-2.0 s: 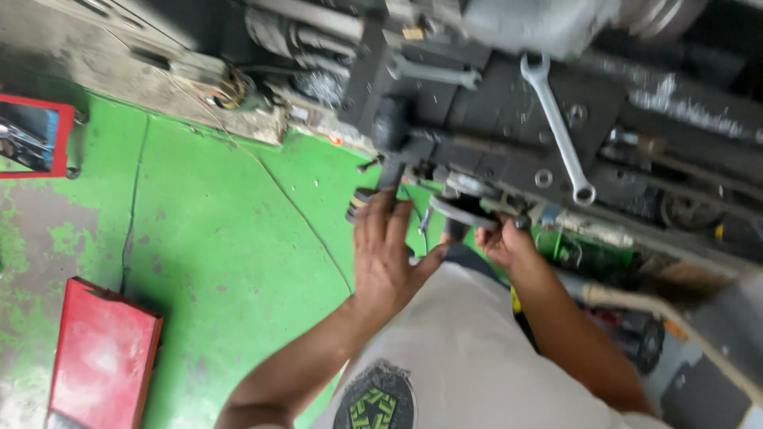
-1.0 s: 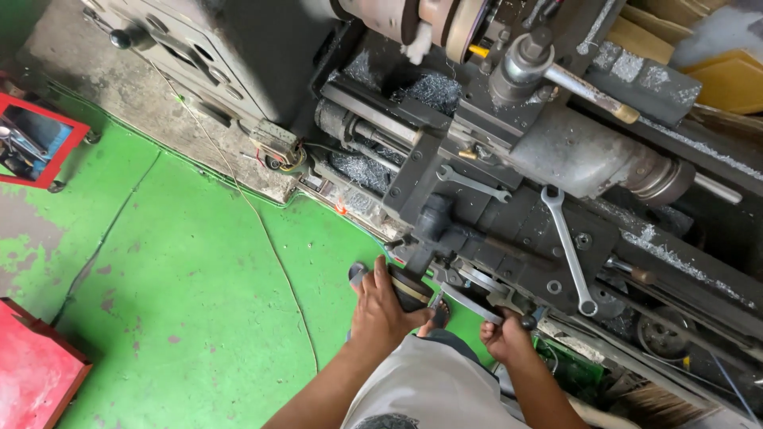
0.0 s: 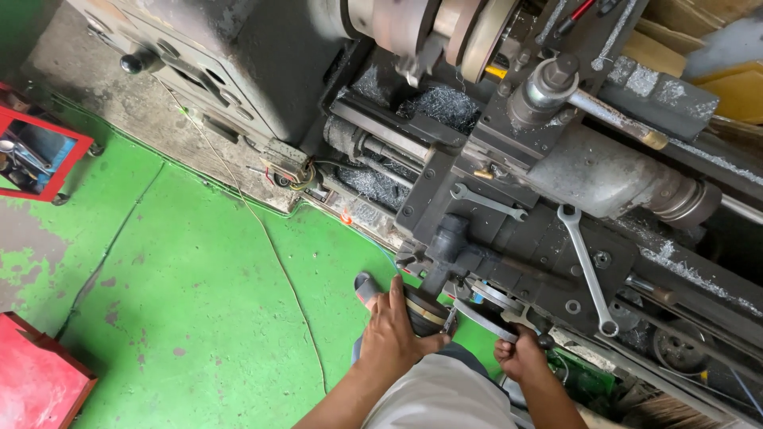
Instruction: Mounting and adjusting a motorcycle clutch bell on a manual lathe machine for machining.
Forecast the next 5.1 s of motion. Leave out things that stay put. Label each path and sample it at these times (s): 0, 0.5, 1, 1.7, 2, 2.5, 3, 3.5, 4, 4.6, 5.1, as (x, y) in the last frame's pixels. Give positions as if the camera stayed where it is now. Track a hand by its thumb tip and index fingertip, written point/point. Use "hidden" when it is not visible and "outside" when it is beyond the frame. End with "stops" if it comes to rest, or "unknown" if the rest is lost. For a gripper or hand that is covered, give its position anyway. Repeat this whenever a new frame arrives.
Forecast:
left hand: (448, 341)/(395, 277) (444, 338)/(393, 273) (445, 335)/(395, 275) (443, 334)/(394, 275) (443, 333)/(395, 275) (444, 335)/(395, 276) (397, 302)/(417, 282) (431, 320)/(417, 285) (510, 364)/(474, 320) (514, 348)/(470, 304) (507, 349)/(467, 304)

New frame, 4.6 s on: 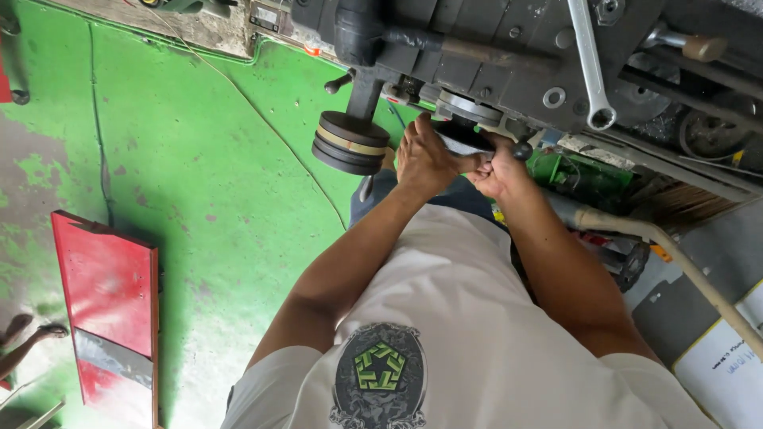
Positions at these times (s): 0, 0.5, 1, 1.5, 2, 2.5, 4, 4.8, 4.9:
left hand: (481, 162)/(429, 117) (475, 164)/(427, 118) (487, 177)/(428, 117) (388, 168)/(317, 111) (302, 126)/(267, 105) (372, 169)/(301, 104) (368, 162)/(308, 98) stops

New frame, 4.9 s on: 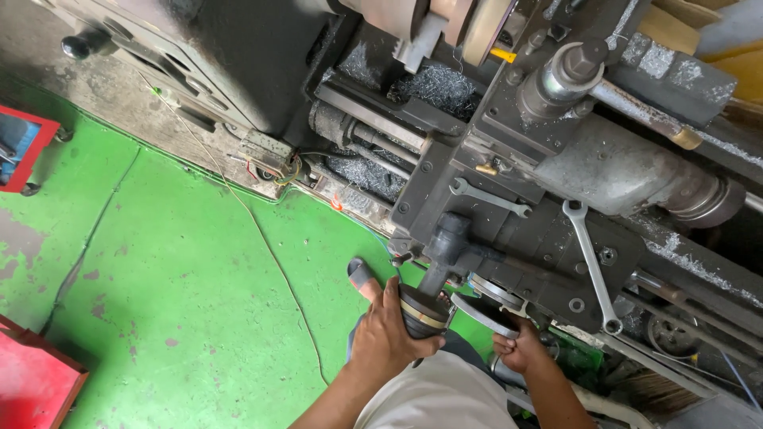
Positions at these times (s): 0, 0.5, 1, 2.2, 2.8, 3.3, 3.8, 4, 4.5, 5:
dark handwheel with brass ring: (423, 312) (424, 312) (424, 312) (421, 319) (421, 319) (421, 319) (421, 319) (421, 319) (428, 321) (406, 303)
left hand: (441, 341)/(393, 279) (442, 342)/(394, 279) (443, 343)/(394, 280) outside/(509, 372) (508, 345)/(465, 298) (502, 345)/(471, 302) (509, 346)/(471, 302) (509, 348)/(469, 302) (494, 363)/(437, 315) (377, 292)/(362, 276)

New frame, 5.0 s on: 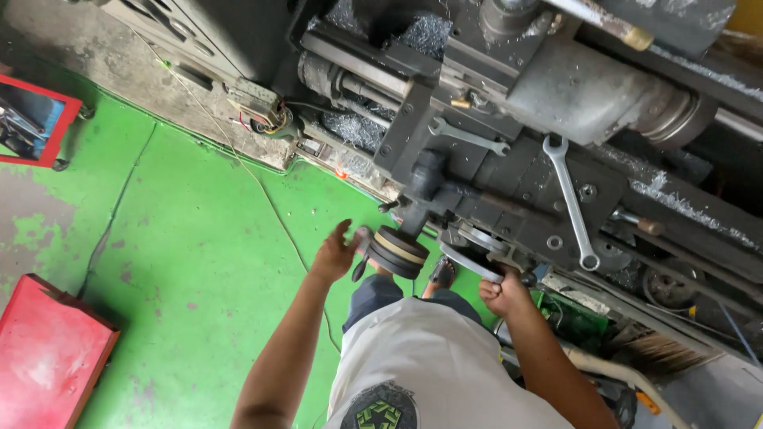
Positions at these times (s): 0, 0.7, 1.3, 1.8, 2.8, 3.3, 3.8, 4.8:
left hand: (365, 235)/(353, 223) (420, 278)/(370, 221) (425, 276)/(374, 219) (424, 274)/(373, 220) (421, 270)/(375, 221) (421, 270)/(375, 221) (421, 269)/(376, 221) (382, 245)/(410, 237)

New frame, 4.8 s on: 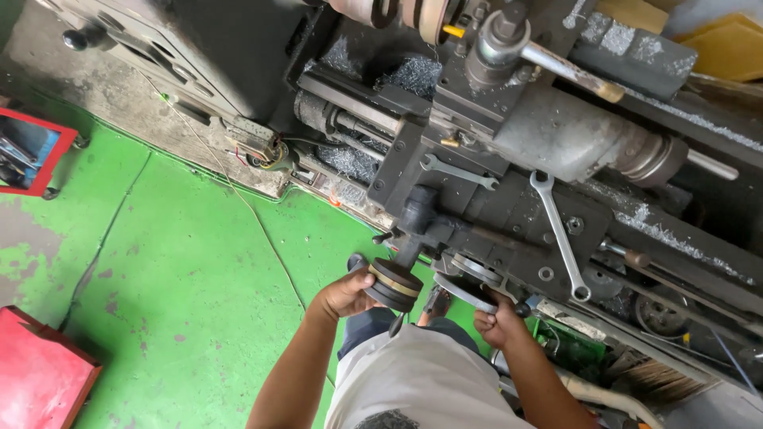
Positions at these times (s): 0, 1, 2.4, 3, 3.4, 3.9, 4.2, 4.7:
left hand: (374, 278)/(401, 268) (494, 314)/(448, 270) (498, 346)/(469, 303) (362, 273)/(345, 251) (417, 317)/(367, 258) (416, 313)/(365, 255) (416, 307)/(365, 255) (415, 306)/(368, 258)

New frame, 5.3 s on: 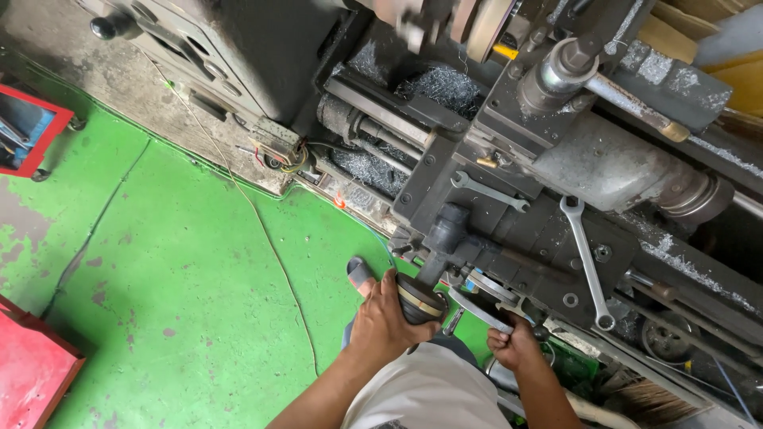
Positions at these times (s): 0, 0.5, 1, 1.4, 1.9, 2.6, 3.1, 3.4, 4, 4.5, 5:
dark handwheel with brass ring: (421, 300) (420, 299) (420, 300) (419, 301) (420, 300) (415, 301) (403, 301) (412, 304) (405, 303) stops
left hand: (439, 326)/(393, 272) (438, 324)/(395, 272) (438, 323)/(394, 272) (438, 324)/(392, 272) (439, 324)/(392, 272) (426, 320)/(403, 278) (385, 283)/(429, 293) (456, 346)/(403, 281) (512, 338)/(466, 294) stops
right hand: (502, 316)/(500, 311) (503, 314)/(502, 318) (504, 315)/(503, 317) (503, 314)/(502, 316) (502, 314)/(502, 316) (504, 316)/(496, 310) (497, 310)/(494, 320) (500, 313)/(502, 324) stops

